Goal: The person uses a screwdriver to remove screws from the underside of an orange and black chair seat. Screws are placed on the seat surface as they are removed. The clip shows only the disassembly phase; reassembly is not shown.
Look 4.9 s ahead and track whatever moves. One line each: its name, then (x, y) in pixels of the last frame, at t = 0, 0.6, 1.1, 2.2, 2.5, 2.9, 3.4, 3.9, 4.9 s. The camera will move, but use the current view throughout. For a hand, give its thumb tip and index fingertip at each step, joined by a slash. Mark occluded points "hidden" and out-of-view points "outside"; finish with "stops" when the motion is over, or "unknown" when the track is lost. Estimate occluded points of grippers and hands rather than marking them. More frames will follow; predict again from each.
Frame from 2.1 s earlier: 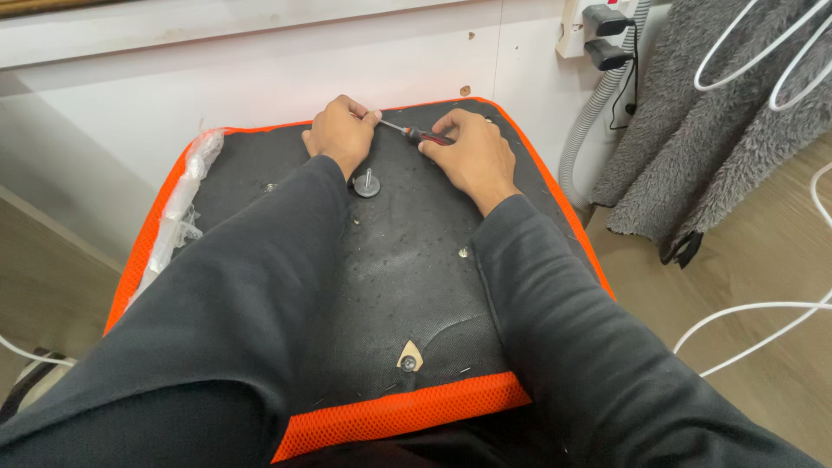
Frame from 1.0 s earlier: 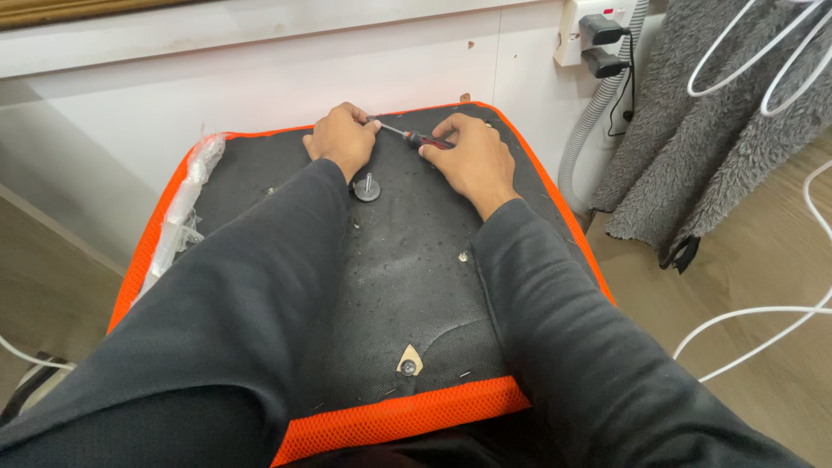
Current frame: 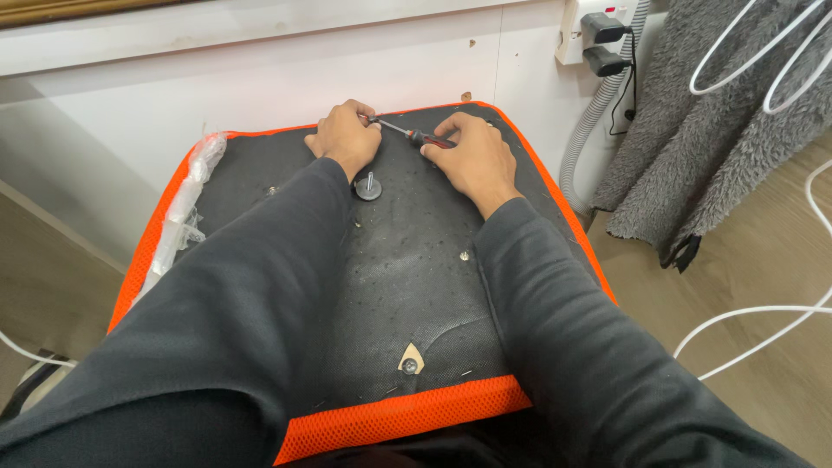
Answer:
right hand: (426, 153)/(442, 137) (425, 154)/(441, 139) (426, 154)/(442, 139) (424, 154)/(440, 140) (425, 155)/(441, 140) (424, 155)/(441, 140) (423, 156)/(441, 139) (422, 163)/(439, 138) (431, 128)/(439, 129)

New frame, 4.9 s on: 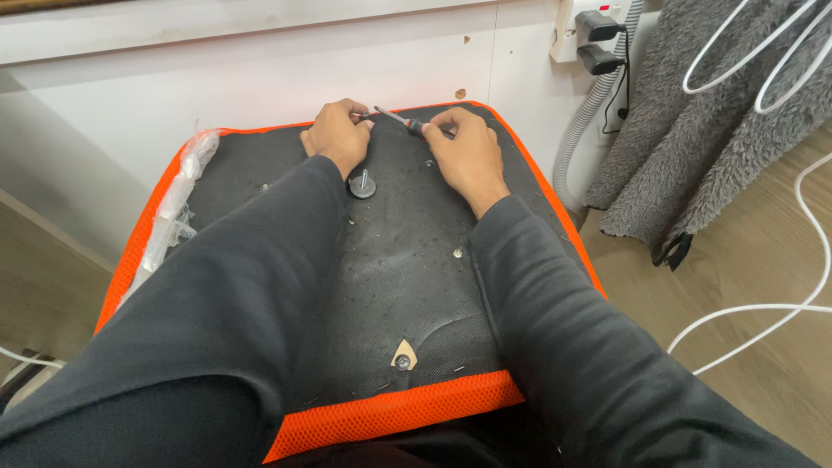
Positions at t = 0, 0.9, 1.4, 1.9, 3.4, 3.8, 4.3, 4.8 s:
long dark screw: (360, 117) (365, 116) (363, 116) (364, 113) (362, 117) (363, 115) (348, 101) (305, 140)
left hand: (368, 124)/(363, 115) (367, 124)/(361, 123) (368, 125)/(361, 127) (369, 123)/(360, 128) (370, 127)/(362, 123) (372, 127)/(362, 124) (362, 104)/(352, 113) (320, 141)/(322, 141)
right hand: (426, 126)/(434, 127) (428, 128)/(435, 137) (427, 127)/(435, 136) (432, 124)/(442, 131) (430, 125)/(448, 126) (432, 124)/(449, 127) (426, 143)/(445, 129) (426, 153)/(427, 127)

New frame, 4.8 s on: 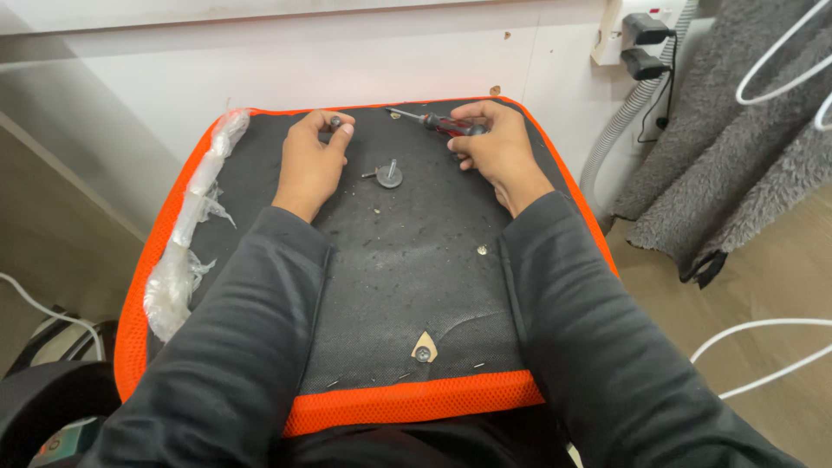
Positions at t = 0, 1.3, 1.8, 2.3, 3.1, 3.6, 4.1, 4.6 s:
red and black screwdriver: (437, 124) (305, 77) (328, 109) (324, 112) (322, 117) (316, 98) (288, 91) (308, 87)
left hand: (348, 126)/(349, 126) (292, 171)/(297, 154) (287, 159)/(284, 148) (288, 167)/(281, 145) (287, 157)/(289, 149) stops
right hand: (452, 145)/(454, 119) (272, 94)/(291, 61) (293, 108)/(314, 86) (291, 108)/(314, 91) (290, 112)/(312, 91) (272, 103)/(306, 61) (253, 113)/(277, 67) (273, 96)/(304, 59)

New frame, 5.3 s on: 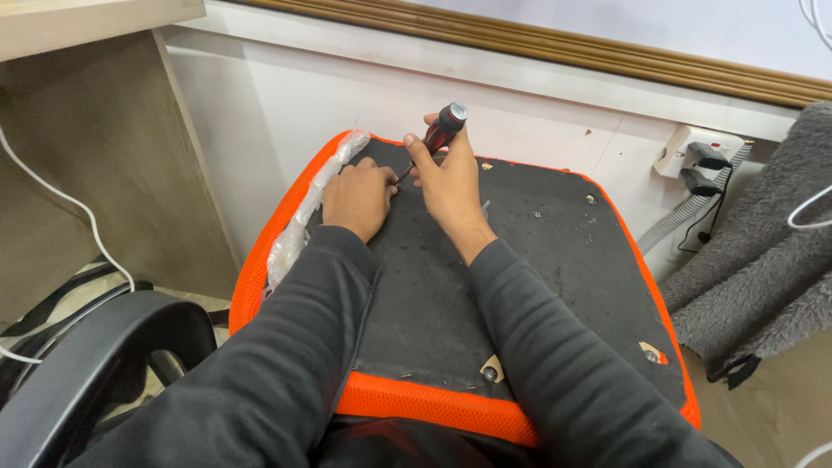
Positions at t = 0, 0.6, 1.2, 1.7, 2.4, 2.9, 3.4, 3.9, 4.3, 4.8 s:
red and black screwdriver: (435, 137) (417, 116) (425, 122) (419, 122) (442, 129) (425, 119) (426, 125) (432, 131) (436, 127) (428, 124)
left hand: (394, 188)/(393, 183) (403, 174)/(395, 175) (405, 177)/(397, 178) (404, 178)/(392, 179) (378, 199)/(389, 186) (390, 182)/(404, 158) (399, 172)/(406, 172) (402, 172)/(405, 170) (406, 179)/(402, 169) (407, 180)/(397, 169)
right hand: (407, 138)/(430, 120) (401, 122)/(426, 99) (420, 98)/(449, 64) (416, 103)/(439, 66) (444, 100)/(473, 77) (432, 95)/(440, 56) (435, 104)/(448, 67) (431, 108)/(456, 73) (426, 110)/(468, 64) (432, 121)/(462, 70)

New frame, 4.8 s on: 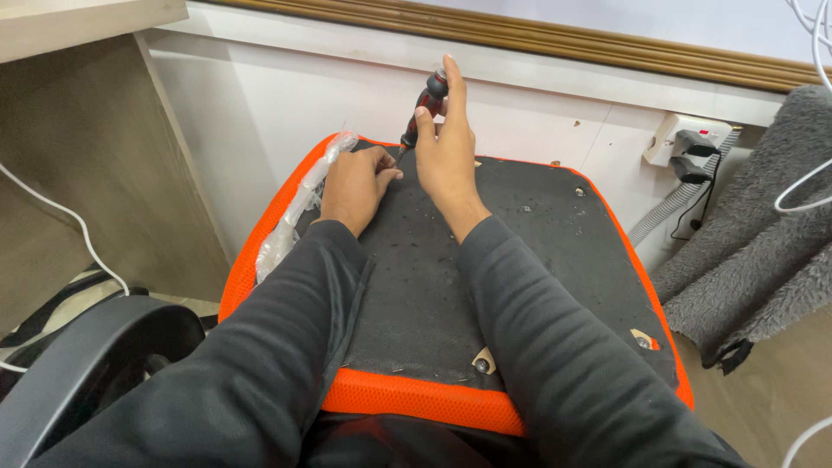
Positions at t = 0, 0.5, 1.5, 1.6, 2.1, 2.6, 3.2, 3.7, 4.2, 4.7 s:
red and black screwdriver: (419, 117) (424, 119) (566, 121) (574, 127) (580, 133) (608, 145) (597, 144) (581, 134) stops
round grey foot with threaded stud: hidden hidden (477, 212) (481, 214) (486, 207) (492, 198) stops
left hand: (399, 174)/(389, 164) (377, 188)/(381, 182) (480, 214)/(472, 188) (480, 211)/(474, 205) (485, 189)/(478, 160) (534, 192)/(548, 165) (531, 193)/(547, 178) (540, 203)/(544, 200) stops
right hand: (422, 114)/(450, 61) (421, 112)/(450, 63) (557, 118)/(605, 92) (567, 117)/(615, 93) (557, 133)/(561, 132) (589, 141)/(596, 136) (574, 145)/(587, 133) (557, 152)/(591, 130) (562, 149)/(585, 142) (562, 149)/(576, 137)

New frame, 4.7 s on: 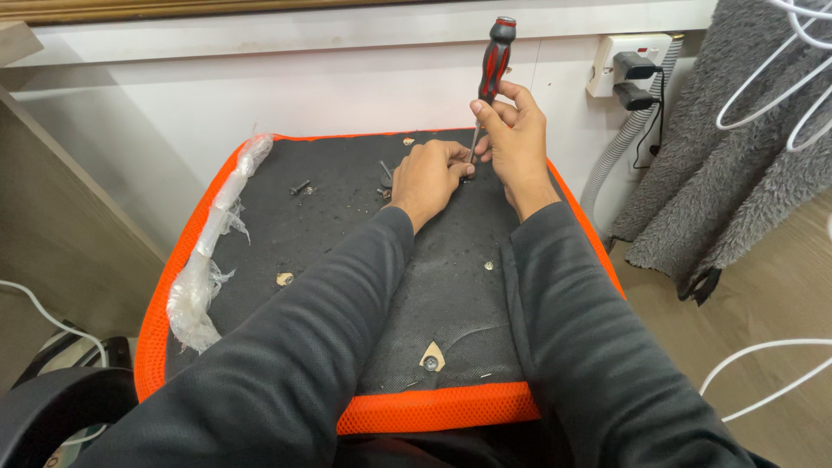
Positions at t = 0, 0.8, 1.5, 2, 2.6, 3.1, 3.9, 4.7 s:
red and black screwdriver: (491, 75) (484, 79) (470, 75) (479, 76) (481, 74) (480, 75) (499, 77) (499, 75)
left hand: (472, 167)/(468, 160) (476, 170)/(464, 165) (462, 153)/(469, 146) (468, 157)/(465, 153) (473, 160)/(467, 154) (469, 159)/(473, 152) (472, 167)/(473, 158) (468, 180)/(471, 161)
right hand: (474, 103)/(490, 87) (460, 109)/(483, 104) (465, 105)/(472, 98) (470, 103)/(470, 102) (471, 102)/(477, 101) (479, 103)/(483, 99) (481, 101)/(495, 99) (482, 98)/(491, 93)

